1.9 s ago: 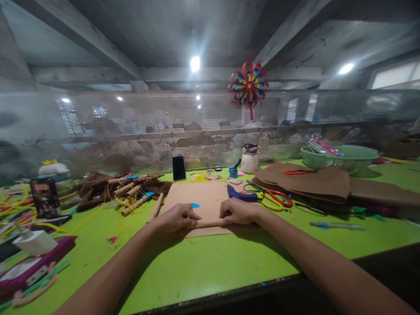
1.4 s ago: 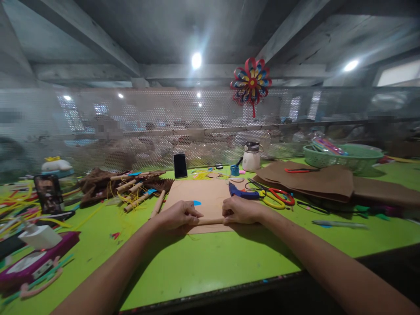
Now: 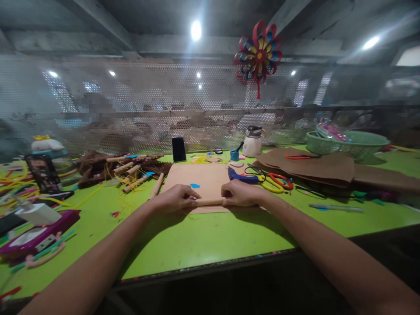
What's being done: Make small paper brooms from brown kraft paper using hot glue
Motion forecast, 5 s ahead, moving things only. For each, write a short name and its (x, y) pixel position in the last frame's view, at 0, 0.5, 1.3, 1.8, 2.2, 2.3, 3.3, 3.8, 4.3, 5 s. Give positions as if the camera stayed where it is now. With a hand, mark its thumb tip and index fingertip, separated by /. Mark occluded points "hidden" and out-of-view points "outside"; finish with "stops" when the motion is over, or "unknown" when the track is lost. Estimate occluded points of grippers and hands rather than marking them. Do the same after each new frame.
rolled brown paper broom with yellow string: (211, 202) (208, 193) (215, 184) (195, 164) (195, 168) (195, 168) (191, 167) (192, 165) (194, 170) (201, 177)
blue hot glue gun: (241, 178) (241, 178) (241, 178) (241, 178) (241, 178) (241, 178) hidden hidden (234, 174) (230, 159)
left hand: (197, 204)/(201, 201) (194, 195)/(196, 193) (213, 191)/(207, 196) (198, 168)/(202, 169) (198, 172)/(202, 173) (199, 173)/(203, 173) (194, 170)/(197, 168) (195, 169)/(198, 169) (198, 173)/(200, 173) (204, 180)/(205, 182)
right hand: (225, 205)/(225, 200) (224, 196)/(224, 193) (226, 185)/(228, 182) (210, 182)/(217, 191) (201, 188)/(204, 204) (200, 190)/(203, 205) (220, 176)/(226, 185) unknown

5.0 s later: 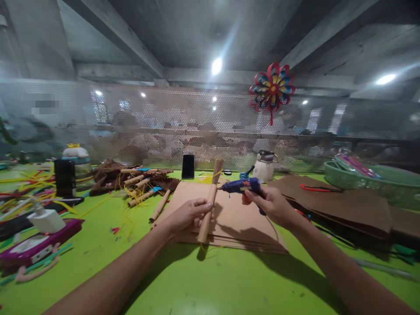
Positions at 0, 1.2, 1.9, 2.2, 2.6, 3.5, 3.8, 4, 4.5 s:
rolled brown paper broom with yellow string: (211, 201) (212, 201) (211, 201) (211, 202) (210, 201) (208, 199) (212, 207) (214, 208) (218, 230)
blue hot glue gun: (243, 186) (244, 187) (242, 191) (241, 193) (240, 193) (244, 185) (249, 198) (248, 208) (254, 212)
left hand: (213, 206)/(214, 207) (214, 208)/(214, 210) (213, 205)/(214, 208) (212, 206)/(214, 210) (213, 205)/(215, 208) (211, 204)/(211, 209) (213, 214)/(214, 215) (211, 216)/(211, 221) (207, 230)/(207, 229)
right hand: (247, 193)/(246, 203) (248, 194)/(249, 202) (246, 198)/(249, 206) (245, 200)/(248, 207) (244, 199)/(247, 209) (248, 192)/(249, 200) (248, 203)/(250, 200) (254, 211)/(256, 211) (233, 231)/(235, 237)

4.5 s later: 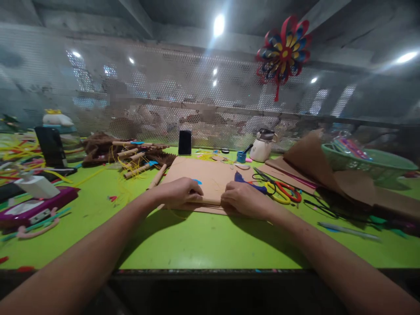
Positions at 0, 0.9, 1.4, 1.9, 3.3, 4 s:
right hand: (225, 202)/(227, 206) (226, 206)/(230, 209) (226, 211)/(230, 215) (222, 205)/(220, 205) (216, 206)/(217, 208) (215, 205)/(219, 210)

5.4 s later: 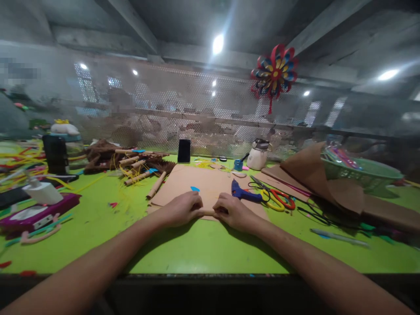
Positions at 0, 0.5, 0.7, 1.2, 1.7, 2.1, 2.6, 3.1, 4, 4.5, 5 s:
rolled brown paper broom with yellow string: (208, 213) (209, 212) (211, 213) (194, 179) (211, 190) (220, 188) (223, 198) (211, 189) (214, 187) (208, 188) (195, 173)
left hand: (207, 210)/(201, 211) (207, 211)/(203, 212) (206, 211)/(202, 212) (193, 184)/(192, 191) (209, 191)/(211, 194) (218, 190)/(221, 193) (213, 202)/(222, 206) (207, 193)/(208, 200) (206, 196)/(211, 190) (200, 195)/(207, 191) (194, 181)/(196, 175)
right hand: (215, 214)/(217, 214) (217, 209)/(217, 212) (221, 197)/(222, 205) (239, 178)/(234, 180) (230, 184)/(229, 167) (246, 172)/(244, 169) (247, 173)/(239, 175) (276, 155)/(268, 150) (263, 167)/(254, 157) (253, 175)/(248, 176) (267, 161)/(262, 159)

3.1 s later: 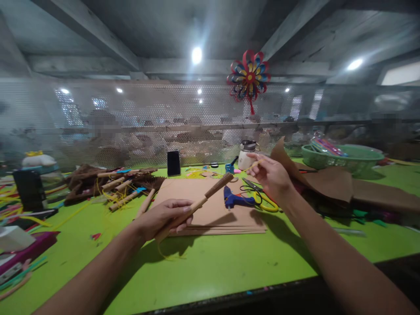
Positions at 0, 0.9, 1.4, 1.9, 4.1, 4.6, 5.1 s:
rolled brown paper broom with yellow string: (198, 205) (201, 202) (195, 203) (182, 189) (178, 193) stops
left hand: (193, 210)/(197, 216) (192, 214)/(200, 204) (186, 213)/(195, 206) (180, 198)/(184, 190) unknown
right hand: (258, 159)/(250, 155) (246, 173)/(236, 165) (240, 181)/(236, 183) (251, 166)/(247, 164) (165, 224)/(174, 235) (169, 245)/(174, 244) (203, 164)/(204, 156)

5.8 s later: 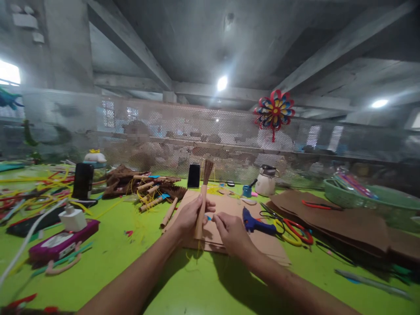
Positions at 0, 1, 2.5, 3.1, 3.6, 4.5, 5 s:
rolled brown paper broom with yellow string: (203, 199) (222, 201) (224, 222) (189, 200) (192, 201) (196, 203) (199, 201)
left hand: (204, 196)/(211, 204) (221, 209)/(221, 220) (225, 209)/(235, 214) (186, 190)/(189, 192) (186, 190)/(190, 192) (192, 190)/(195, 192) (197, 191)/(201, 194)
right hand: (216, 217)/(214, 227) (214, 207)/(214, 217) (222, 209)/(214, 233) (209, 234)/(211, 241) (240, 244)/(243, 265) (215, 231)/(215, 226) (226, 229)/(224, 237)

